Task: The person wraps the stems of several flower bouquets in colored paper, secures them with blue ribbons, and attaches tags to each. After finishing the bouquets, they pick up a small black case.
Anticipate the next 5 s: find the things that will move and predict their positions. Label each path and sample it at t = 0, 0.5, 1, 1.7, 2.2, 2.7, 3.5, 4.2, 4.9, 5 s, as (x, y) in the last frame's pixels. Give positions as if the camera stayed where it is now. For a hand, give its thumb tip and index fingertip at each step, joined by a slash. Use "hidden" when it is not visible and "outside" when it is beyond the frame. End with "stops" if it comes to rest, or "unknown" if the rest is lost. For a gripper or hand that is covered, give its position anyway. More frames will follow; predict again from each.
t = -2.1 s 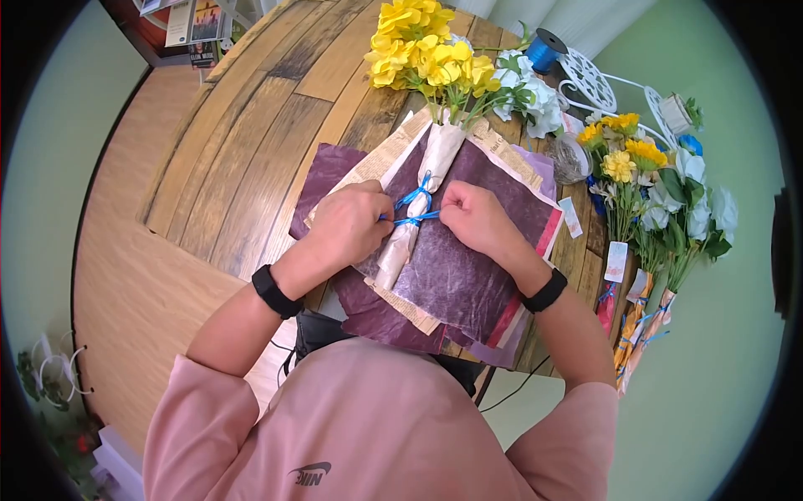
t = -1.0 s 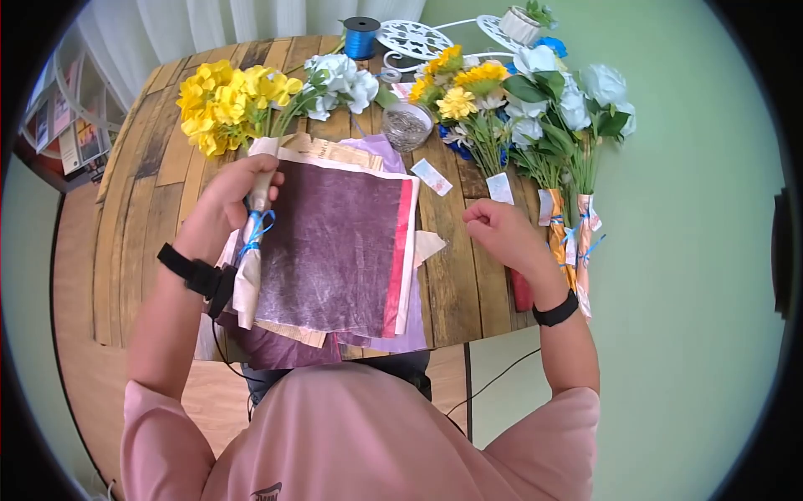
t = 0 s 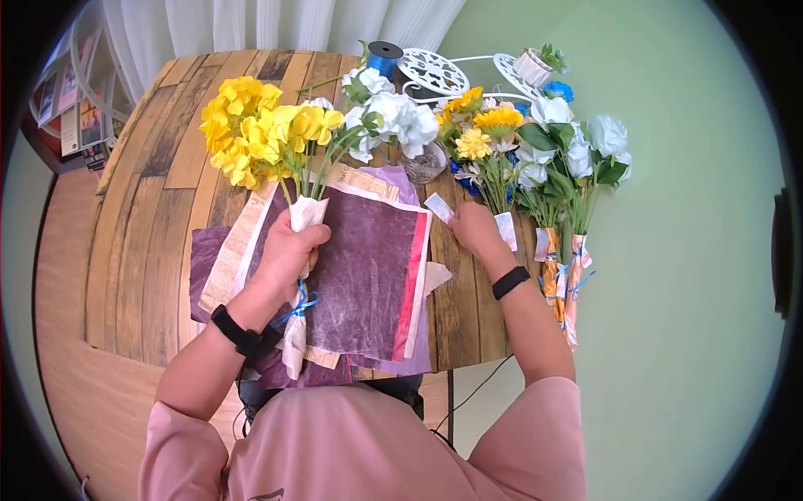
small white paper tag: (440, 208) (409, 219) (321, 234) (330, 210) (310, 243) (307, 227) (303, 232) (306, 231) stops
left hand: (328, 229)/(319, 218) (314, 242)/(319, 226) (308, 227)/(310, 218) (275, 204)/(316, 219) (310, 227)/(306, 216) (305, 224)/(306, 222) (301, 220)/(306, 225) unknown
right hand: (450, 222)/(459, 222) (416, 228)/(426, 232) (333, 231)/(336, 222) (344, 200)/(337, 195) (323, 257)/(323, 254) (313, 244)/(310, 259) (458, 294)/(457, 274) (453, 336)/(464, 306) (432, 377)/(444, 340) (427, 382)/(433, 357)

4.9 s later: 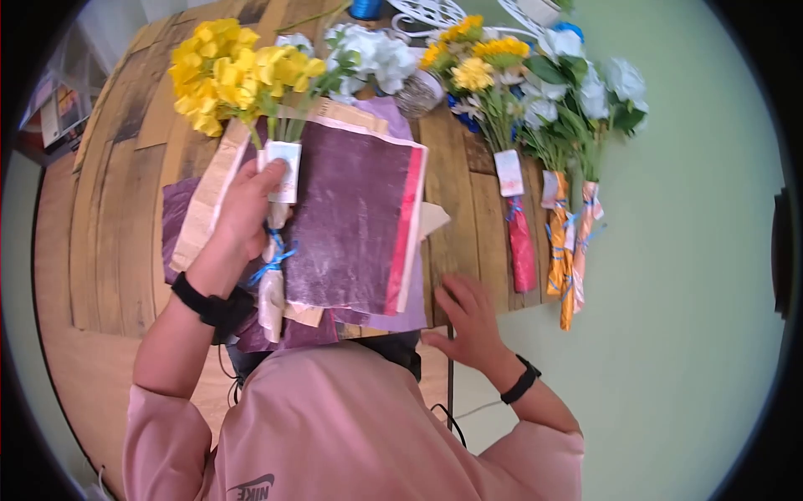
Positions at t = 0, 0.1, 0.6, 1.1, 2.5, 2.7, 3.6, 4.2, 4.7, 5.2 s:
yellow and white flower bouquet wrapped in cream paper with blue ribbon: (282, 147) (281, 144) (278, 145) (275, 145) (266, 148) (266, 148) (265, 153) (250, 151) (252, 149) (243, 149)
small white paper tag: (284, 172) (284, 171) (282, 170) (278, 171) (274, 173) (274, 172) (274, 174) (260, 174) (262, 172) (254, 174)
small metal pin: hidden hidden hidden (415, 214) (251, 122) (259, 122) (245, 140) hidden hidden hidden
left hand: (283, 160)/(286, 166) (280, 159)/(283, 164) (280, 159)/(287, 166) (276, 159)/(283, 165) (270, 170)/(273, 170) (268, 170)/(260, 160) (267, 164)/(263, 167) stops
right hand: (428, 334)/(441, 292) (423, 339)/(429, 311) (429, 331)/(424, 326) (430, 215)/(421, 206) (263, 123)/(261, 115) (270, 119)/(266, 112) (257, 133)/(252, 129) (262, 143)/(250, 134) (264, 140)/(257, 130) (265, 140)/(257, 133)

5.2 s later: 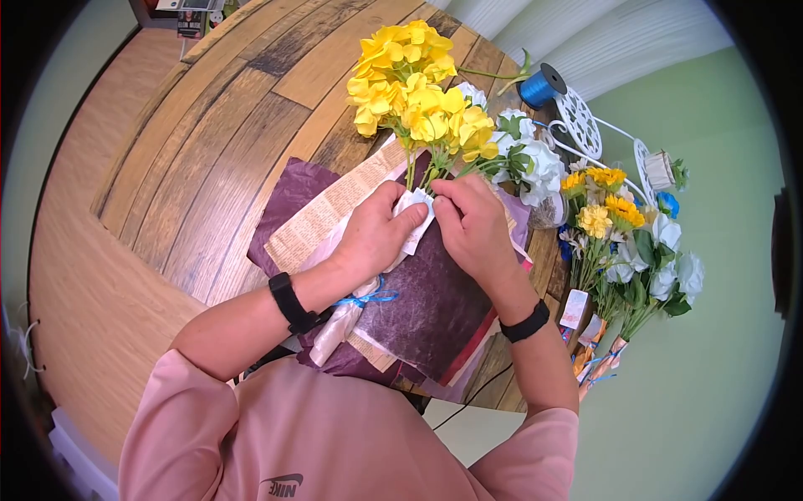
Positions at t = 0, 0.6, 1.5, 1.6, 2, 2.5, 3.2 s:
yellow and white flower bouquet wrapped in cream paper with blue ribbon: (418, 193) (441, 187) (641, 361) (637, 357) (600, 340) (596, 316) (612, 337)
small white paper tag: (417, 223) (432, 215) (625, 383) (622, 375) (588, 354) (585, 329) (599, 353)
right hand: (445, 200)/(440, 188) (484, 221)/(484, 202) (597, 393)/(610, 376) (598, 388)/(608, 372) (578, 369)/(589, 357) (572, 346)/(583, 332) (591, 356)/(609, 338)

